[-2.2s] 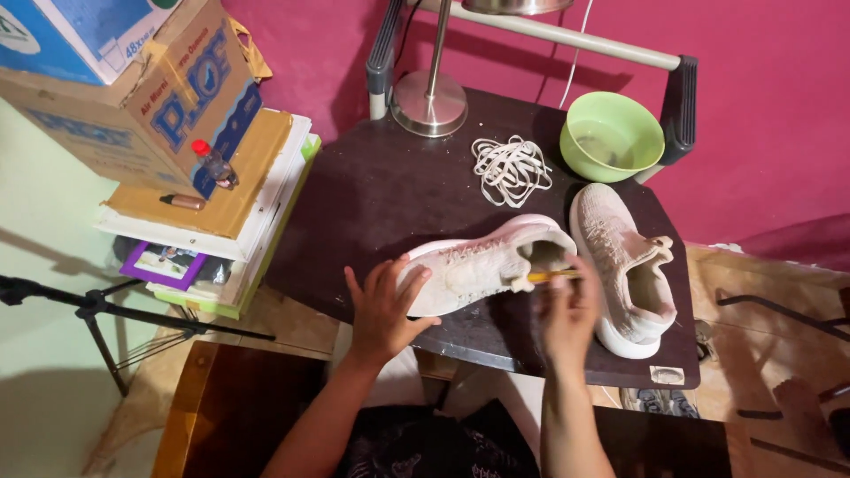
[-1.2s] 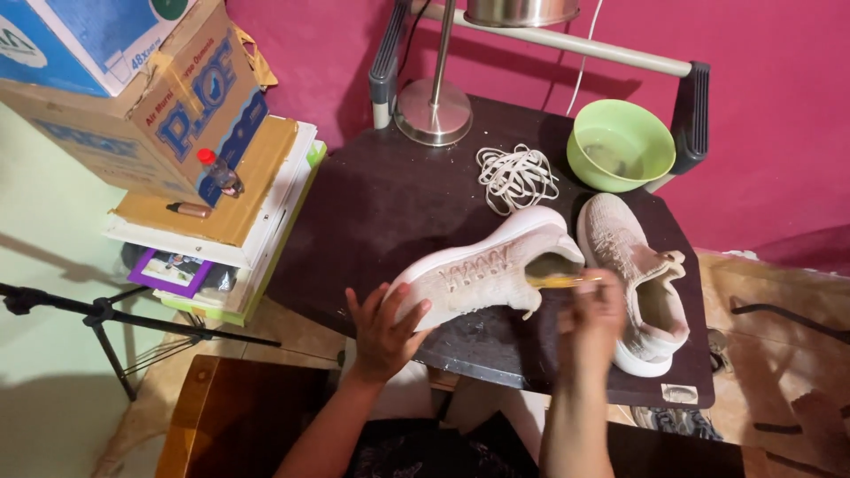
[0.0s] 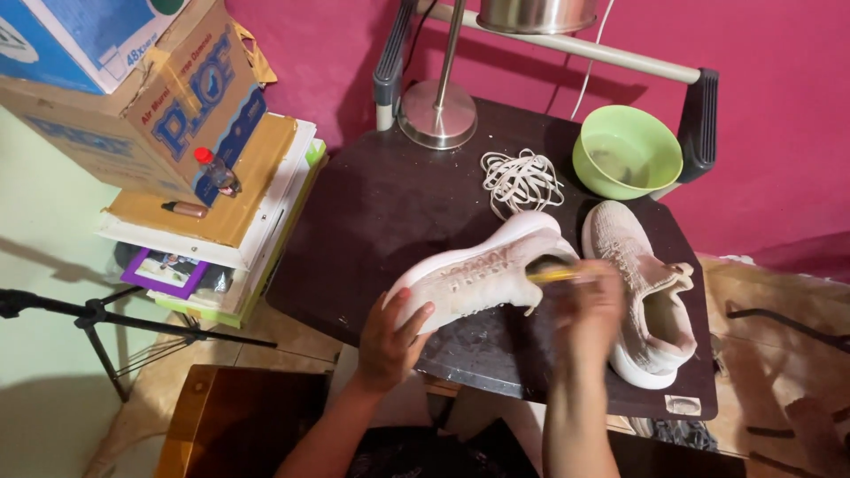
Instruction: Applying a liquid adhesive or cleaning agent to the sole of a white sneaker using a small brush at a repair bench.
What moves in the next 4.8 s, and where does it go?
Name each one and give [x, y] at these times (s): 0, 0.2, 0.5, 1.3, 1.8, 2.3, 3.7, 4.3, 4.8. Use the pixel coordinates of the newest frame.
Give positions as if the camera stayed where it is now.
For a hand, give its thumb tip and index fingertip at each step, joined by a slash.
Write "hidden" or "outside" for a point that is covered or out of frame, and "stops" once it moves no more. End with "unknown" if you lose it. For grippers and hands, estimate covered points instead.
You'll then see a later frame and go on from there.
yellow toothbrush: [552, 276] [557, 269] [541, 275] [579, 281] [576, 284] [576, 292] [561, 270] [561, 284] [557, 282]
left hand: [436, 321]/[434, 305] [432, 320]/[433, 307] [424, 315]/[426, 301] [434, 320]/[435, 301] [434, 320]/[428, 296] [429, 318]/[419, 290] [430, 319]/[427, 297] [431, 320]/[422, 291] [433, 318]/[421, 289]
right hand: [574, 259]/[581, 259] [594, 259]/[598, 258] [539, 275]/[541, 268] [627, 278]/[619, 268] [615, 286]/[611, 280] [605, 296]/[594, 291] [586, 270]/[586, 267] [583, 286]/[577, 281] [566, 286]/[573, 278]

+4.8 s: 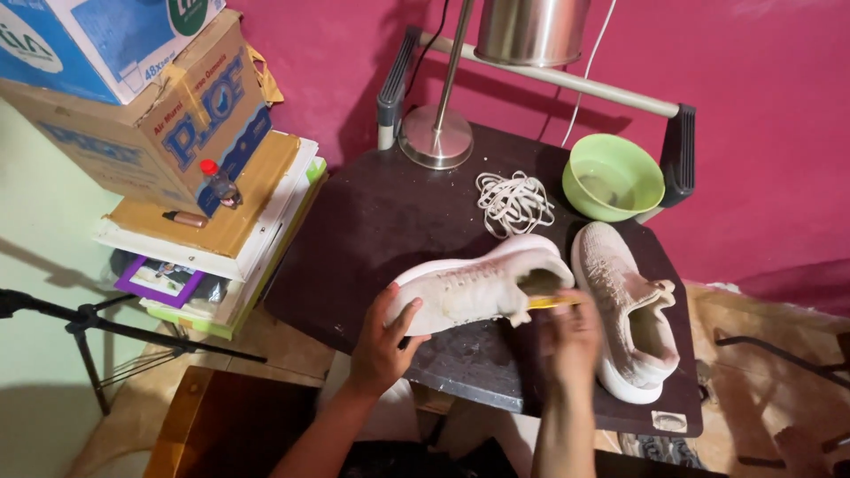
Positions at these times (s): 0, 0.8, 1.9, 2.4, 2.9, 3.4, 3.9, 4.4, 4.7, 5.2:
yellow toothbrush: [547, 301] [538, 297] [565, 371] [558, 340] [554, 320] [551, 306] [544, 297] [557, 296] [541, 296] [535, 296]
right hand: [556, 305]/[562, 299] [532, 305]/[530, 296] [460, 393]/[460, 410] unknown

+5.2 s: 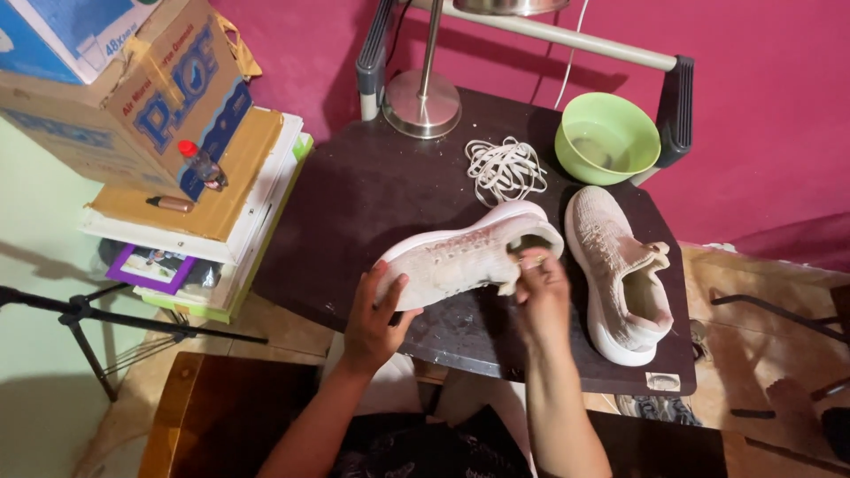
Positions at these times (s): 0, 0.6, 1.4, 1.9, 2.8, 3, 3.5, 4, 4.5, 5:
white knit sneaker: [465, 259] [463, 256] [464, 259] [465, 256] [471, 260] [472, 258] [472, 259] [471, 267] [462, 298] [475, 303]
yellow toothbrush: [526, 260] [549, 256] [524, 257] [530, 256] [529, 266] [534, 264] [534, 270] [549, 251] [539, 264] [550, 271]
left hand: [424, 305]/[407, 275] [423, 306]/[406, 278] [421, 307]/[399, 280] [419, 306]/[401, 283] [419, 308]/[404, 284] [418, 307]/[403, 282] [419, 306]/[404, 281] [419, 308]/[403, 282] [418, 326]/[403, 302] [420, 328]/[409, 305]
right hand: [548, 247]/[551, 259] [578, 249]/[581, 252] [553, 250]/[551, 255] [548, 254]/[543, 257] [553, 266]/[560, 262] [571, 260]/[573, 258] [560, 275]/[563, 264] [564, 264]/[566, 251] [575, 264]/[575, 262] [568, 271]/[564, 265]

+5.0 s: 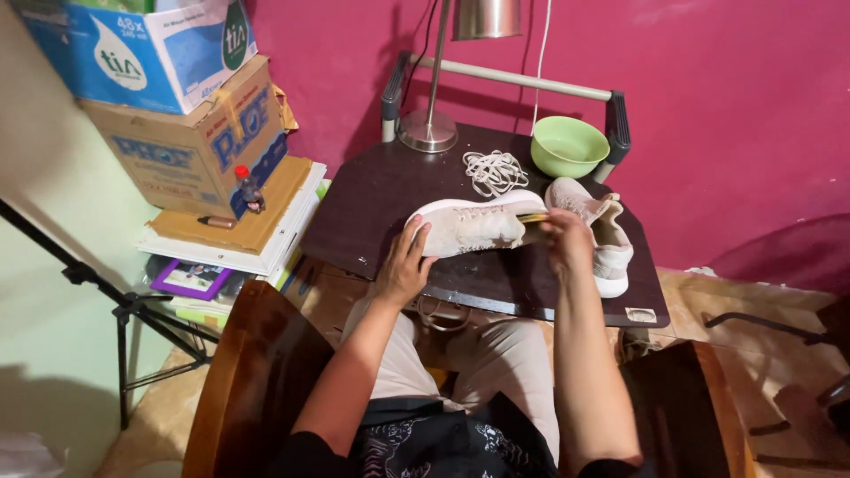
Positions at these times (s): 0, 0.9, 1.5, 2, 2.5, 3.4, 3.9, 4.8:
white knit sneaker: [478, 224] [462, 249] [473, 277] [468, 278] [465, 278] [469, 260] [452, 284] [447, 281]
yellow toothbrush: [533, 218] [549, 247] [563, 271] [556, 273] [542, 277] [546, 257] [537, 268] [525, 274]
left hand: [437, 254]/[430, 224] [414, 252]/[404, 205] [391, 285]/[403, 250] [390, 288]/[401, 252] [392, 292]/[403, 254] [429, 261]/[424, 212] [400, 306]/[394, 259] [391, 302]/[383, 258]
right hand: [546, 215]/[543, 213] [525, 240]/[524, 237] [586, 269]/[584, 272] [582, 276]/[581, 277] [576, 270]/[573, 271] [577, 252]/[574, 248] [570, 258]/[563, 255] [557, 272]/[550, 269]

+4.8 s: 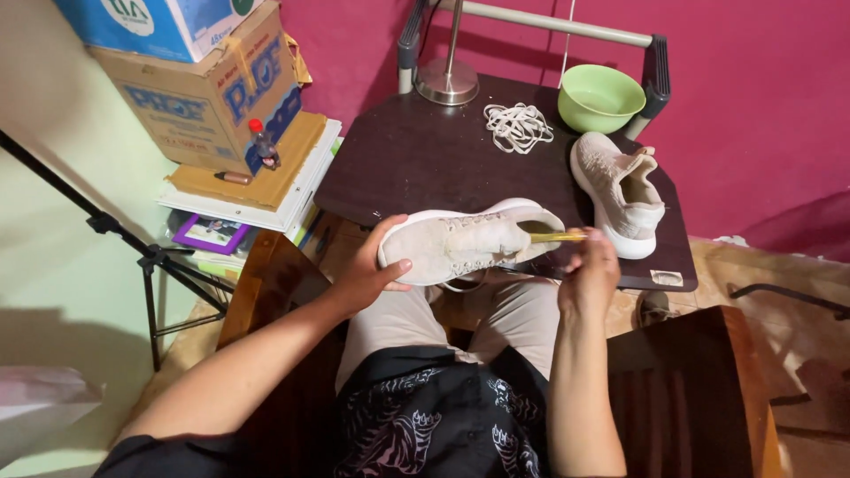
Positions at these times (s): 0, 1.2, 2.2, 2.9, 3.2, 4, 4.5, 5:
white knit sneaker: [469, 242] [482, 247] [476, 246] [471, 236] [472, 240] [470, 239] [466, 236] [453, 227]
left hand: [410, 263]/[402, 217] [419, 284]/[413, 227] [417, 279]/[406, 218] [410, 265]/[395, 208] [411, 267]/[396, 209] [408, 259]/[393, 204] [402, 250]/[385, 200] [383, 236]/[366, 191]
right hand: [587, 234]/[580, 231] [573, 246]/[561, 244] [593, 237]/[583, 230] [598, 239]/[590, 226] [569, 238]/[559, 229] [580, 236]/[571, 230] [570, 236]/[566, 235] [564, 232]/[559, 233]

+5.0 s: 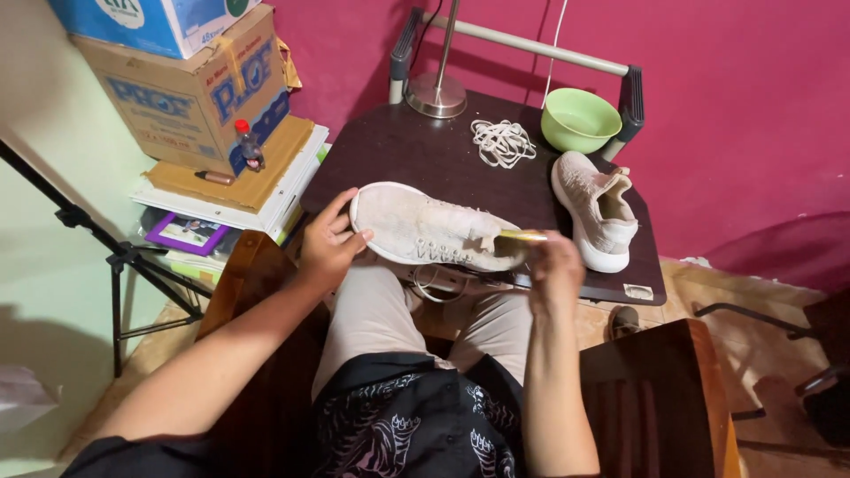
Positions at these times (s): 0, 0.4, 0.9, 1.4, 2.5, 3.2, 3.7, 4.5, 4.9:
white knit sneaker: [437, 228] [446, 248] [438, 213] [449, 238] [444, 241] [442, 236] [445, 235] [431, 222] [440, 231]
yellow toothbrush: [521, 236] [521, 240] [512, 229] [513, 250] [499, 263] [526, 263] [542, 258] [569, 235] [538, 241]
left hand: [368, 235]/[353, 189] [381, 250]/[379, 201] [383, 251]/[377, 207] [390, 259]/[394, 233] [381, 260]/[384, 238] [382, 260]/[380, 230] [382, 263]/[381, 225] [379, 261]/[364, 196] [389, 276]/[376, 210]
right hand: [542, 237]/[538, 239] [526, 243]/[522, 239] [543, 224]/[538, 222] [539, 242]/[531, 245] [510, 266]/[505, 269] [565, 275]/[560, 275] [593, 275]/[587, 277] [627, 269]/[635, 273] [555, 247]/[576, 251]

